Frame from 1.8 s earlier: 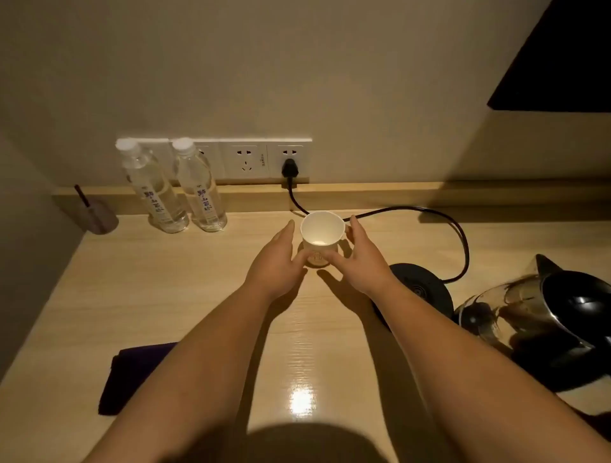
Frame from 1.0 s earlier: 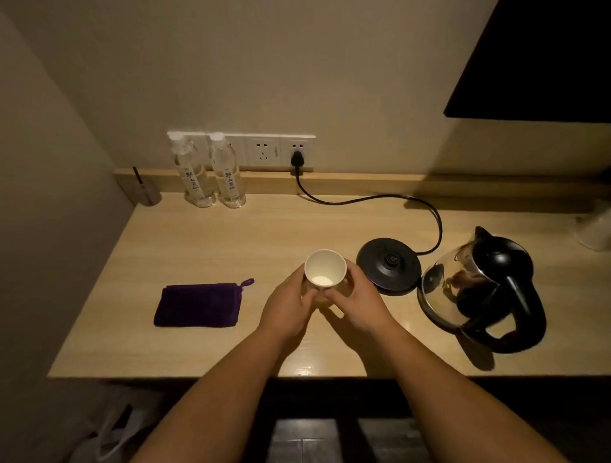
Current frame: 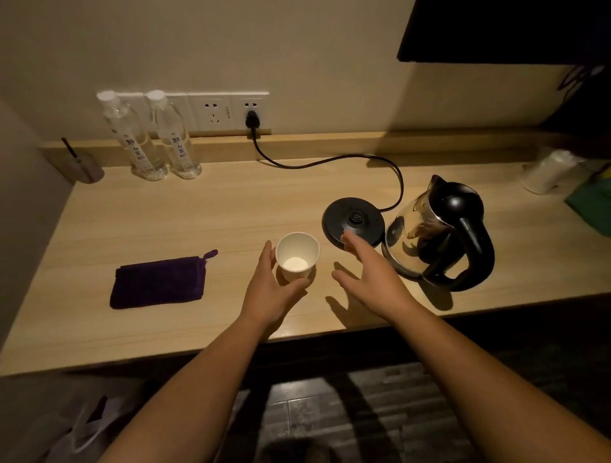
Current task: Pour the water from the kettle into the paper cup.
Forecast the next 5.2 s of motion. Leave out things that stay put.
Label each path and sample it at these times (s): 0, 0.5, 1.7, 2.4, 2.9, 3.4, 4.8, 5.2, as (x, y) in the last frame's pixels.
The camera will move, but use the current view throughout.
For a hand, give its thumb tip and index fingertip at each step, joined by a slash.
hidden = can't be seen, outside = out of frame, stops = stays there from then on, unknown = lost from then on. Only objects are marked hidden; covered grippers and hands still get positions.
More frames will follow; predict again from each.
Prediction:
steel electric kettle with black handle: (437, 234) (437, 234) (373, 251) (385, 258) (393, 252) stops
left hand: (307, 279)/(267, 240) (312, 280)/(289, 249) (314, 278)/(290, 251) (310, 277)/(287, 248) stops
right hand: (331, 270)/(343, 227) (454, 255)/(491, 224) (395, 238)/(398, 207) (361, 236)/(354, 205) (352, 229)/(349, 199) (344, 225)/(344, 199) (339, 226)/(342, 205) (343, 224)/(346, 203)

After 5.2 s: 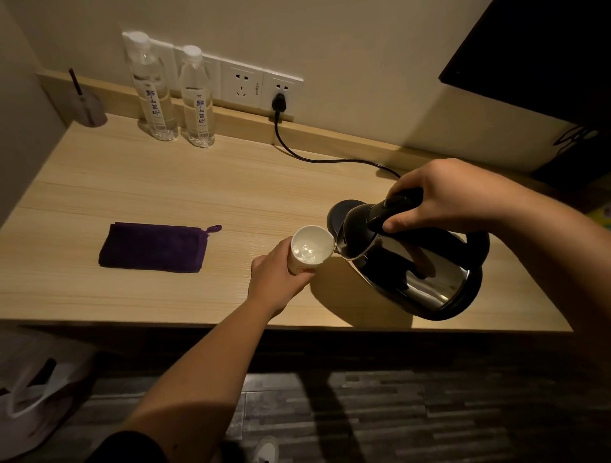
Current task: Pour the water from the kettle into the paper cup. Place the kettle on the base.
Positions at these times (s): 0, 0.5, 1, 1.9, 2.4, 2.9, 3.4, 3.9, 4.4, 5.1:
white paper cup: (311, 249) (310, 249) (311, 250) (311, 250) (314, 249) (298, 220) (288, 159) stops
steel electric kettle with black handle: (410, 259) (386, 267) (429, 259) (443, 251) stops
left hand: (315, 269)/(297, 237) (315, 270)/(297, 238) (326, 267)/(302, 236) (318, 272)/(301, 240) (308, 272)/(304, 235) (287, 238)/(286, 207) (282, 177)/(277, 150) (281, 172)/(275, 147) (267, 175)/(255, 150) (290, 254)/(278, 223)
right hand: (383, 223)/(382, 204) (411, 247)/(415, 222) (465, 269)/(484, 256) (476, 266)/(512, 254) (313, 276)/(336, 241) (296, 242)/(308, 213) (287, 177)/(296, 154) (283, 171)/(295, 150) (289, 185)/(307, 160) (321, 254)/(334, 225)

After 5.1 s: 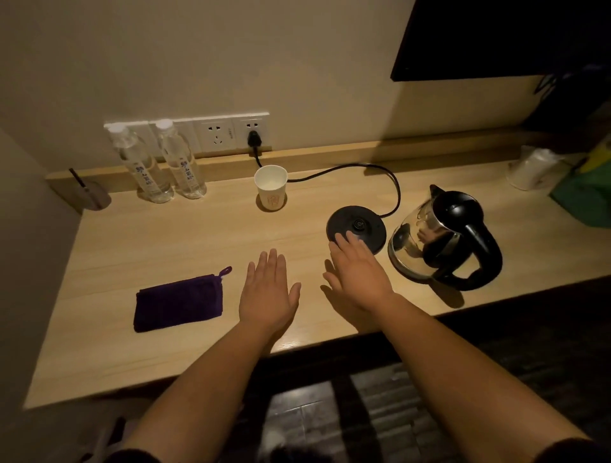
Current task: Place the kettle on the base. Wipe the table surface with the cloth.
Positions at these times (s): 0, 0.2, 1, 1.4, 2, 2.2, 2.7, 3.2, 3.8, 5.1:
steel electric kettle with black handle: (443, 237) (443, 237) (443, 237) (435, 235) (412, 212) (391, 202) (363, 201) (360, 203) (359, 204) (360, 213)
left hand: (297, 279)/(280, 252) (307, 292)/(286, 267) (307, 293)/(285, 268) (307, 292)/(285, 268) (307, 292)/(286, 267) (306, 292)/(285, 267) (305, 292)/(284, 267) (306, 293)/(284, 268) (305, 292)/(285, 267) (186, 342)/(145, 321)
right hand: (325, 271)/(331, 240) (345, 277)/(347, 244) (454, 246)/(472, 207) (463, 244)/(484, 233) (442, 220)/(460, 207) (422, 206)/(438, 193) (389, 201)/(405, 186) (384, 205)/(398, 191) (383, 206)/(397, 188) (229, 325)/(235, 281)

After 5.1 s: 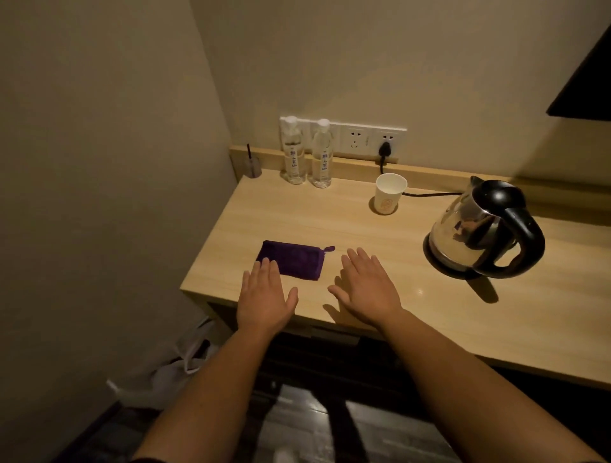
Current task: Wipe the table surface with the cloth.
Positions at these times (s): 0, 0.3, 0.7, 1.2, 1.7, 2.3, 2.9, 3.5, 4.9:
purple cloth: (292, 260) (292, 260) (291, 257) (302, 296) (284, 210) (254, 242) (298, 229) (293, 210) (322, 211)
left hand: (294, 282)/(271, 256) (245, 271)/(222, 249) (207, 267)/(183, 253) (202, 251)/(194, 266) stops
right hand: (330, 282)/(342, 253) (282, 273)/(294, 256) (259, 271)/(267, 245) (280, 326)/(271, 291) (271, 189)/(269, 191) (239, 259)/(229, 246) (291, 203)/(284, 208) (277, 217)/(272, 205) (306, 219)/(301, 206)

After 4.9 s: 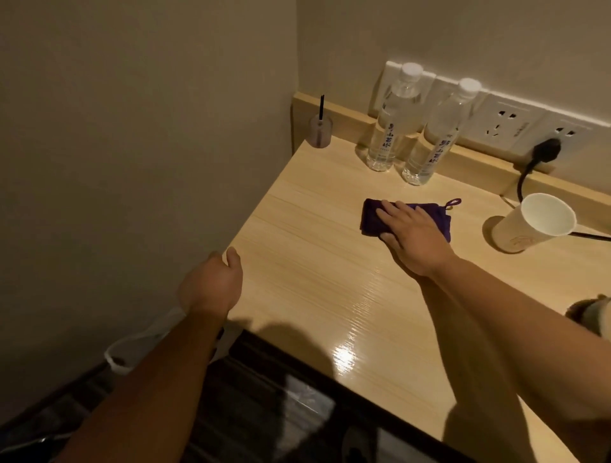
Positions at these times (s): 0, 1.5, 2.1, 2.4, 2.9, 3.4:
purple cloth: (406, 221) (492, 277) outside outside outside (389, 262)
left hand: (228, 247)/(217, 261) (331, 297)/(305, 271) (336, 324)/(315, 287) outside/(476, 441) (390, 422)/(400, 408) (329, 264)/(344, 256)
right hand: (384, 231)/(379, 208) (466, 286)/(461, 258) outside outside outside/(448, 458) (438, 302)/(435, 291)

